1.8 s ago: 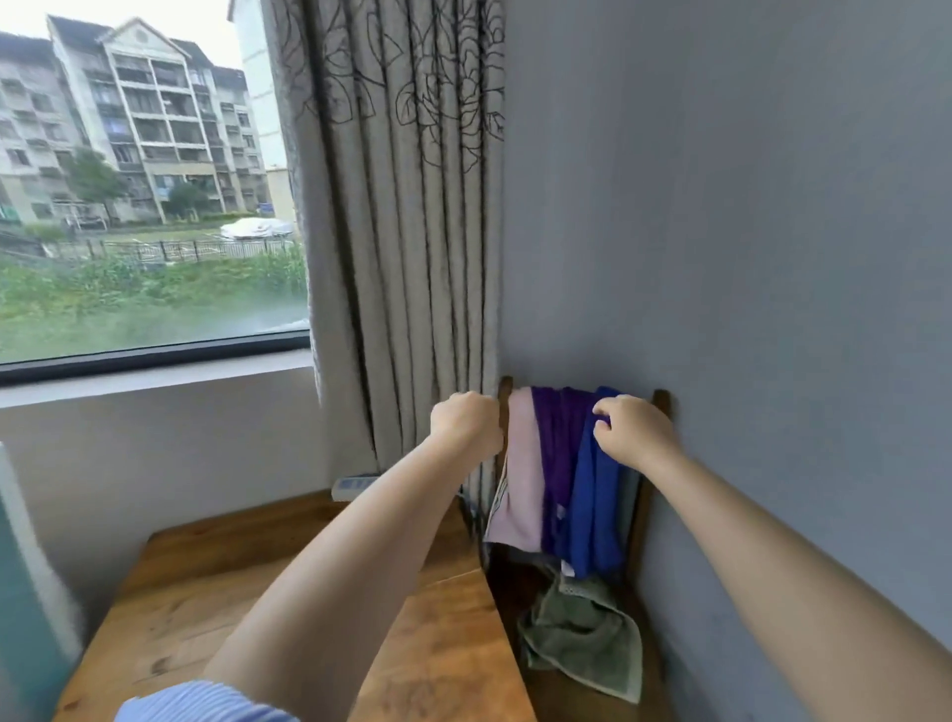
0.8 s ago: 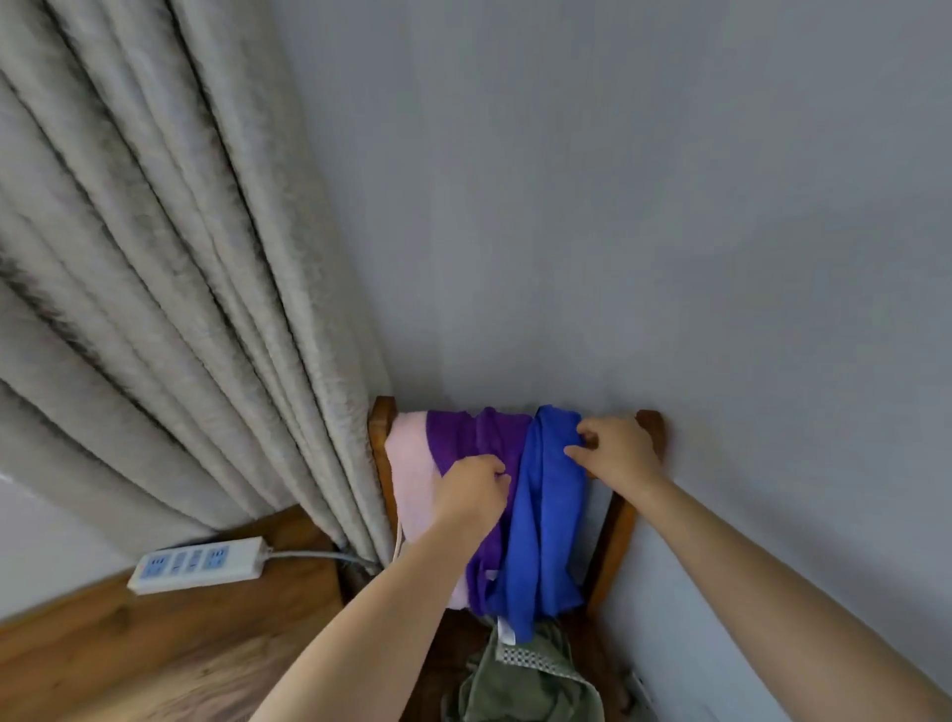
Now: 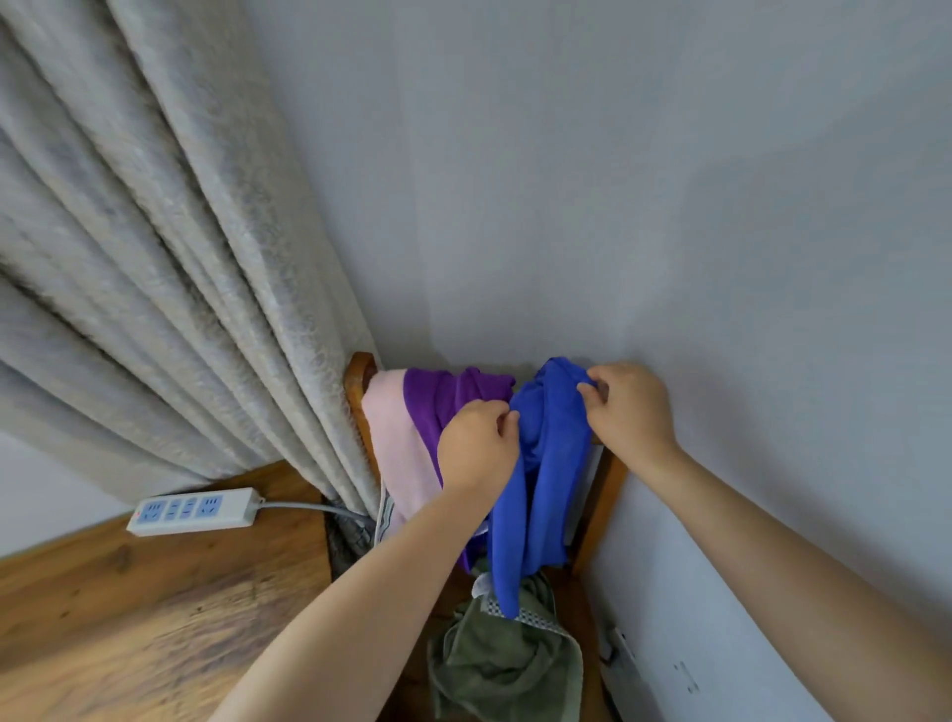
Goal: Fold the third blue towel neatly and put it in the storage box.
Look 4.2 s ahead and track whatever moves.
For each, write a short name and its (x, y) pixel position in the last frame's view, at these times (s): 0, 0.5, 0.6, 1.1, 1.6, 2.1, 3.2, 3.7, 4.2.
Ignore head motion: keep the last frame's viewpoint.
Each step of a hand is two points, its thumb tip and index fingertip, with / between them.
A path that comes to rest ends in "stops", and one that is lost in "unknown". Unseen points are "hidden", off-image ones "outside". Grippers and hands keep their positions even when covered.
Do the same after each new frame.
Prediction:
blue towel: (541, 469) (413, 593) (327, 678) outside outside outside outside outside outside
left hand: (504, 406)/(504, 438) (201, 519)/(235, 523) (4, 625)/(62, 642) unknown
right hand: (587, 378)/(590, 397) (511, 419)/(516, 426) (424, 500)/(425, 499) outside outside outside outside outside outside

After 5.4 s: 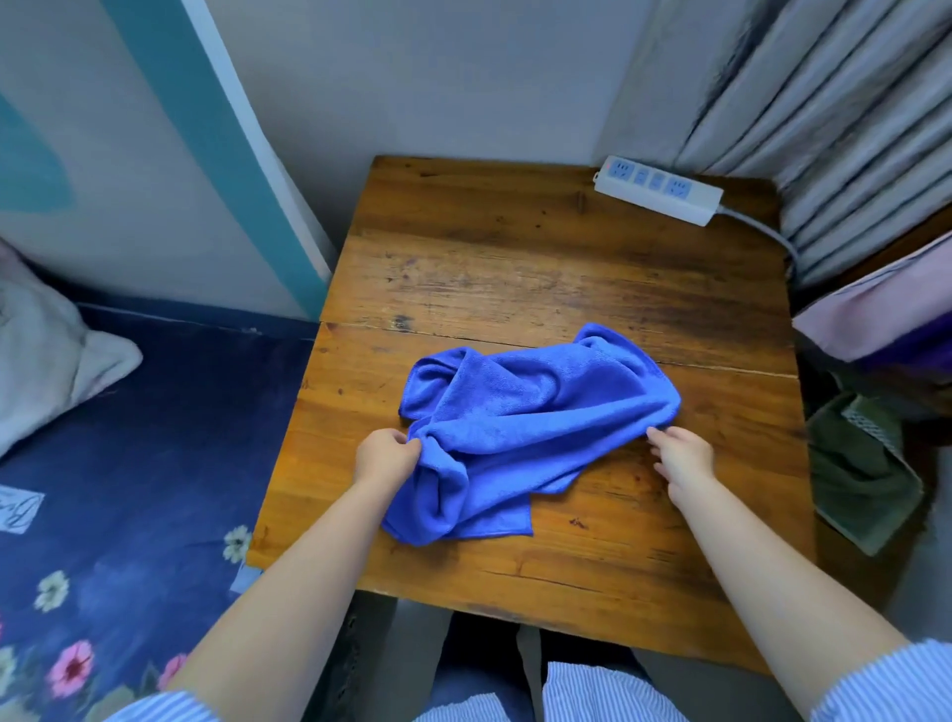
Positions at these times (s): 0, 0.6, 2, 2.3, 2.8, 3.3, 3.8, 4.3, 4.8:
blue towel: (521, 429) (519, 427) (544, 44) (523, 141) (524, 387) (524, 468) (531, 458) (532, 430) (530, 429)
left hand: (411, 444)/(411, 459) (406, 392)/(404, 406) outside (322, 139)/(345, 143) (375, 453)/(374, 456) (391, 484)/(383, 497) (443, 338)/(447, 329) (428, 322)/(429, 326) (428, 327)/(431, 327)
right hand: (647, 432)/(651, 434) (697, 381)/(691, 400) outside (738, 117)/(729, 130) (671, 471)/(651, 461) (659, 519)/(669, 541) (640, 352)/(629, 330) (654, 344)/(637, 357) (624, 362)/(608, 371)

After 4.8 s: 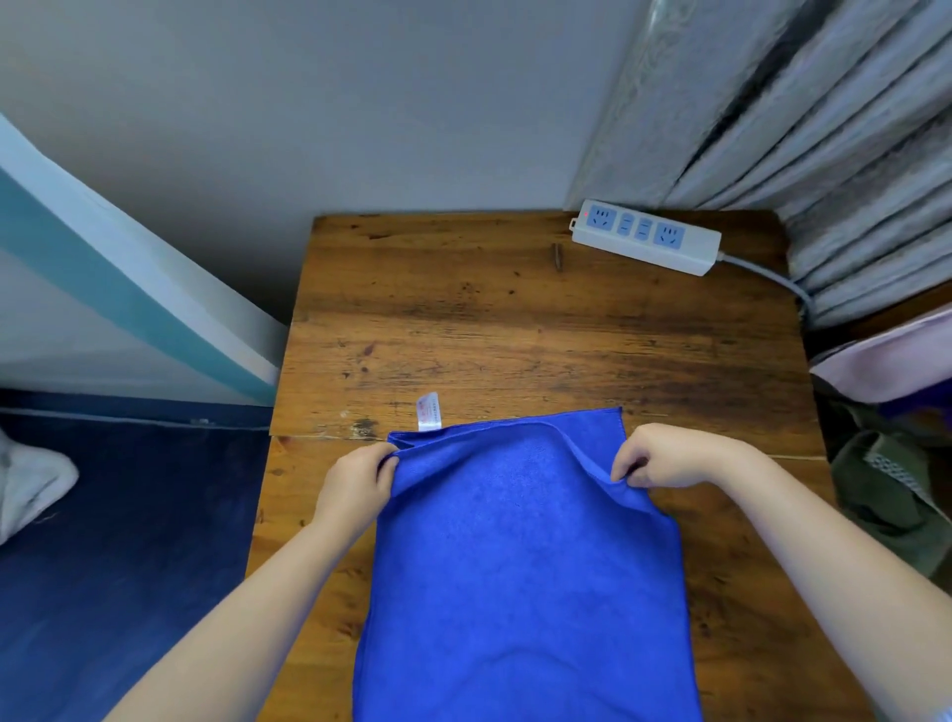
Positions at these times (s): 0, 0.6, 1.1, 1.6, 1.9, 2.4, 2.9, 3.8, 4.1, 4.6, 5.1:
blue towel: (525, 573) (513, 564) (510, 570) (512, 600) (516, 630) (533, 619) (589, 400) (531, 288) (527, 331) (514, 491) (516, 501)
left hand: (392, 450)/(397, 442) (389, 441)/(387, 450) (364, 449)/(366, 460) (327, 465)/(321, 477) (307, 475)/(307, 489) (268, 451)/(303, 433) (141, 331)/(147, 333) (78, 173)/(130, 153) (216, 370)/(228, 348) (342, 634)/(356, 619) (343, 663)/(360, 645)
right hand: (627, 475)/(609, 481) (617, 413)/(604, 409) (617, 417)/(605, 418) (657, 441)/(652, 447) (701, 486)/(703, 483) (871, 517)/(813, 481) outside outside (870, 372)/(840, 358) (700, 652)/(685, 635) (682, 669)/(668, 659)

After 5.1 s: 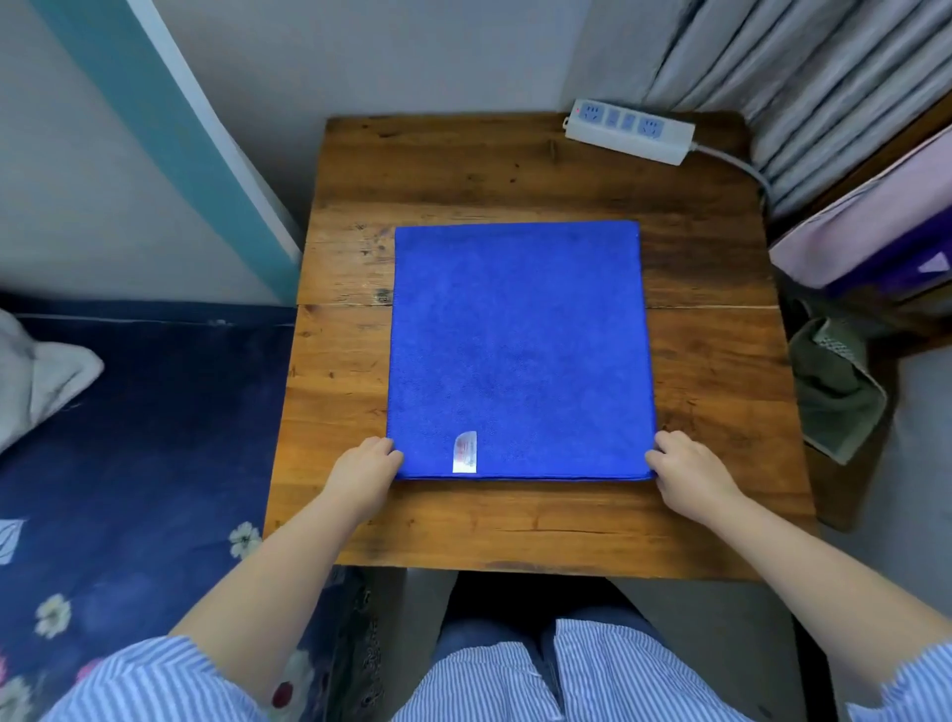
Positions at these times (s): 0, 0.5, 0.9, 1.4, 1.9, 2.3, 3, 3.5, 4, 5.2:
blue towel: (521, 350) (522, 352) (522, 352) (522, 352) (522, 356) (527, 373) (525, 413) stops
left hand: (379, 472)/(390, 463) (434, 332)/(436, 336) (486, 263)/(479, 234) (408, 244)/(400, 222) (397, 226)/(398, 224) (372, 281)/(373, 278) (348, 472)/(361, 457) (365, 508)/(386, 487) (397, 477)/(403, 471) (462, 430)/(434, 392)
right hand: (661, 461)/(650, 461) (579, 321)/(576, 322) (519, 264)/(515, 233) (611, 235)/(620, 208) (639, 226)/(624, 229) (681, 269)/(668, 270) (706, 451)/(691, 449) (698, 503)/(679, 490) (639, 459)/(632, 460) (601, 405)/(619, 366)

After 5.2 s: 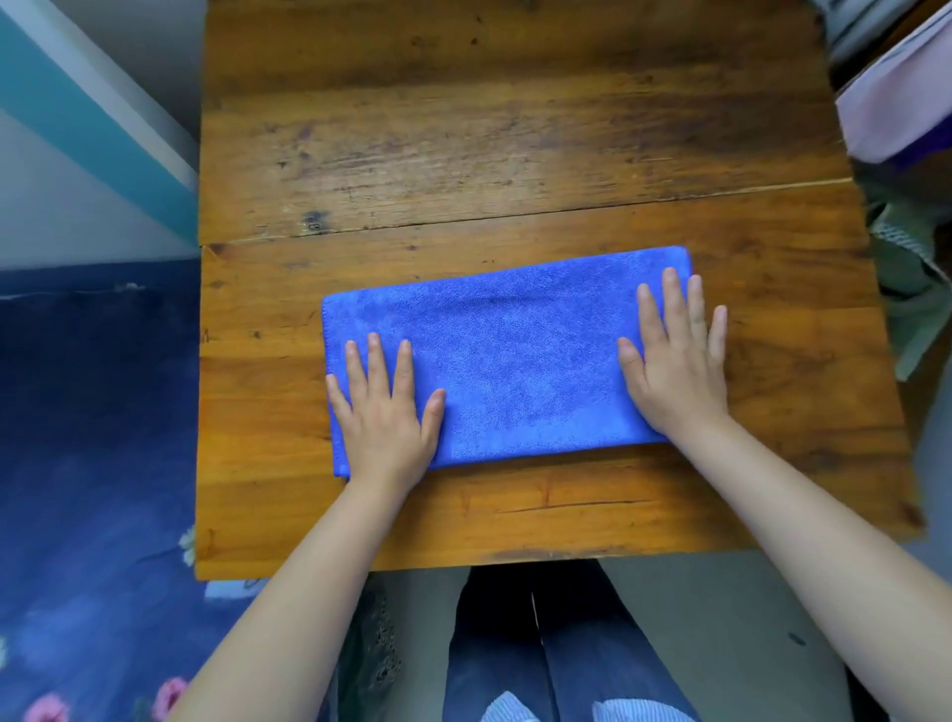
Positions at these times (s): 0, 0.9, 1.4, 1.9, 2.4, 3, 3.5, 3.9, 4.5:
blue towel: (513, 362) (513, 362) (544, 381) (618, 364) (629, 360) (617, 413) (600, 409) (600, 414) (575, 419)
left hand: (437, 393)/(397, 345) (527, 328)/(519, 280) (652, 271)/(656, 219) (705, 166)/(717, 149) (691, 155)/(709, 170) (534, 336)/(560, 335) (482, 414)/(500, 409) (498, 387)/(511, 376) (581, 275)/(571, 278)
right hand: (621, 341)/(641, 286) (677, 428)/(702, 410) (706, 408)/(708, 381) (835, 263)/(821, 242) (841, 262)/(847, 258) (757, 480)/(762, 475) (647, 562)/(636, 548) (655, 551)/(635, 533) (648, 403)/(660, 357)

